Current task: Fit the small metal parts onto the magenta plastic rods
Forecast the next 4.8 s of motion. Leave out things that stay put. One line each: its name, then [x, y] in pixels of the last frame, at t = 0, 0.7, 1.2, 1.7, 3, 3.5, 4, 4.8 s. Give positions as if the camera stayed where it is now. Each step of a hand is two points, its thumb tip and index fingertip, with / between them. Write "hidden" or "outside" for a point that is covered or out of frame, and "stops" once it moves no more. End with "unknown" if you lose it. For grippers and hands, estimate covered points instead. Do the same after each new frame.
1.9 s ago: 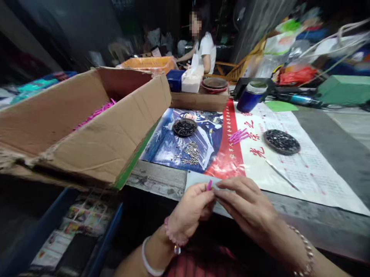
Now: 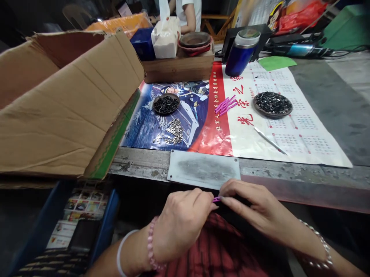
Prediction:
magenta plastic rod: [216, 199] [180, 195] [159, 192] [140, 182] [207, 189] [215, 186] [212, 178] [209, 180]
thin metal tool: hidden hidden hidden hidden [228, 176] [240, 180] [238, 185] [234, 188]
small silver metal part: hidden hidden hidden hidden hidden [228, 178] [215, 178] hidden
left hand: [216, 204]/[214, 206] [191, 202]/[203, 196] [154, 193]/[164, 193] [137, 182]/[144, 183] [215, 177]/[210, 176] [223, 175]/[215, 172] [217, 181]/[212, 179] [210, 188]/[214, 189]
right hand: [222, 198]/[223, 205] [205, 195]/[210, 202] [161, 128]/[162, 131] [159, 126]/[163, 130] [225, 179]/[219, 175] [230, 177]/[230, 180] [217, 178]/[215, 180] [212, 181]/[213, 185]

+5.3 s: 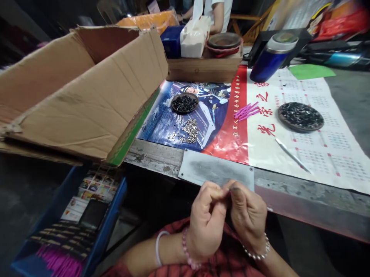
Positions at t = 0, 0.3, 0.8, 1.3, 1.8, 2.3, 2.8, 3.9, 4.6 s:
magenta plastic rod: [222, 185] [223, 186] [220, 185] [214, 183] [211, 182] [207, 181] [209, 185] [213, 190] [212, 188]
thin metal tool: [247, 197] [245, 197] hidden hidden hidden [224, 189] [229, 194] hidden [232, 197]
left hand: [222, 198]/[230, 200] [218, 196]/[228, 200] [215, 191]/[222, 193] [209, 189]/[215, 190] [206, 195]/[212, 194] [204, 190]/[209, 188] [204, 194]/[208, 192] [209, 195]/[214, 196] [207, 194]/[212, 194]
right hand: [233, 186]/[228, 205] [225, 187]/[222, 193] [222, 188]/[217, 189] [217, 185]/[209, 186] [213, 187]/[209, 193] [210, 188]/[208, 186] [210, 190]/[207, 192] [215, 184]/[217, 206] [214, 192]/[211, 194]

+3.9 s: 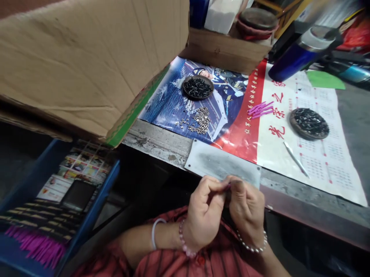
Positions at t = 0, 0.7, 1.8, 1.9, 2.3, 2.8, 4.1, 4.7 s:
magenta plastic rod: [228, 185] [227, 183] [233, 188] [234, 191] [229, 182] [237, 173] [238, 175] [235, 177]
thin metal tool: hidden [250, 195] [256, 194] [256, 195] [257, 199] hidden [266, 192] [264, 193]
small silver metal part: hidden [229, 187] [235, 192] [236, 194] hidden hidden hidden hidden
left hand: [223, 191]/[229, 192] [221, 189]/[228, 189] [230, 194]/[236, 194] [233, 194]/[235, 195] [226, 192]/[228, 187] [250, 184]/[235, 175] [245, 179]/[236, 175] [243, 181]/[232, 177]
right hand: [234, 180]/[228, 201] [228, 188]/[225, 189] [235, 192]/[233, 193] [233, 193]/[233, 192] [229, 186]/[227, 185] [241, 177]/[231, 167] [240, 180]/[240, 174] [238, 179]/[237, 179]

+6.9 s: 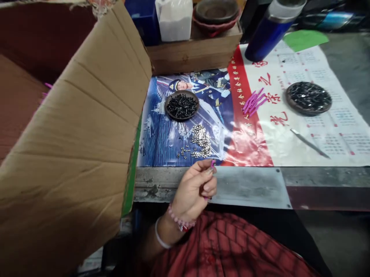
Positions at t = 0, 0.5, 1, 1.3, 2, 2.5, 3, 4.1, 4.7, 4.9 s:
magenta plastic rod: [212, 166] [206, 165] [230, 172] [272, 192] [279, 196] [277, 201] [277, 203] [279, 210] [277, 212] [275, 209]
left hand: [218, 172]/[212, 164] [213, 169]/[206, 161] [240, 181]/[227, 170] [281, 198]/[266, 190] [272, 202]/[281, 201] [270, 206]/[280, 206] [273, 211]/[283, 213] [272, 216]/[280, 217] [271, 216]/[276, 215] [270, 216]/[276, 216]

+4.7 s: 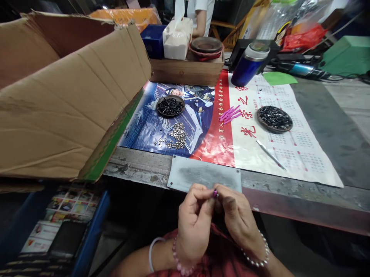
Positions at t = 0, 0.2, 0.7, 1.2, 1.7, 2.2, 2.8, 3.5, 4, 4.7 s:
magenta plastic rod: [215, 193] [215, 192] [209, 187] [210, 190] [211, 190] [215, 192] [219, 194] [213, 190] stops
left hand: [211, 197]/[215, 197] [210, 197]/[215, 198] [207, 195]/[211, 193] [204, 197]/[212, 195] [208, 198]/[214, 198] [217, 204]/[224, 207] [214, 201]/[219, 201] [210, 197]/[213, 194] stops
right hand: [222, 196]/[217, 210] [212, 193]/[213, 205] [212, 193]/[208, 192] [211, 195]/[207, 188] [214, 195]/[208, 194] [225, 193]/[221, 202] [223, 192]/[225, 215] [216, 193]/[212, 192] [214, 195]/[211, 200] [214, 195]/[210, 194]

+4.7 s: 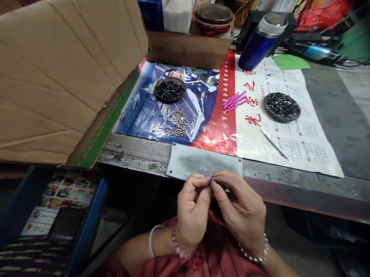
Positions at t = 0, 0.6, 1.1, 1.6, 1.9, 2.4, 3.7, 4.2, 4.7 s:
magenta plastic rod: [212, 178] [214, 186] [216, 186] [214, 184] [211, 180] [216, 184] [214, 188] [210, 185] [211, 185]
left hand: [209, 186]/[213, 183] [209, 193]/[215, 192] [212, 194]/[218, 192] [208, 192]/[214, 188] [207, 188]/[212, 184] [211, 193]/[218, 192] [209, 193]/[214, 195] [204, 191]/[209, 189] [205, 193]/[211, 194]
right hand: [215, 184]/[211, 182] [213, 189]/[210, 190] [213, 191]/[214, 196] [212, 188]/[210, 183] [212, 184]/[208, 176] [216, 190]/[211, 184] [224, 190]/[213, 202] [208, 188]/[203, 188] [214, 183]/[209, 192]

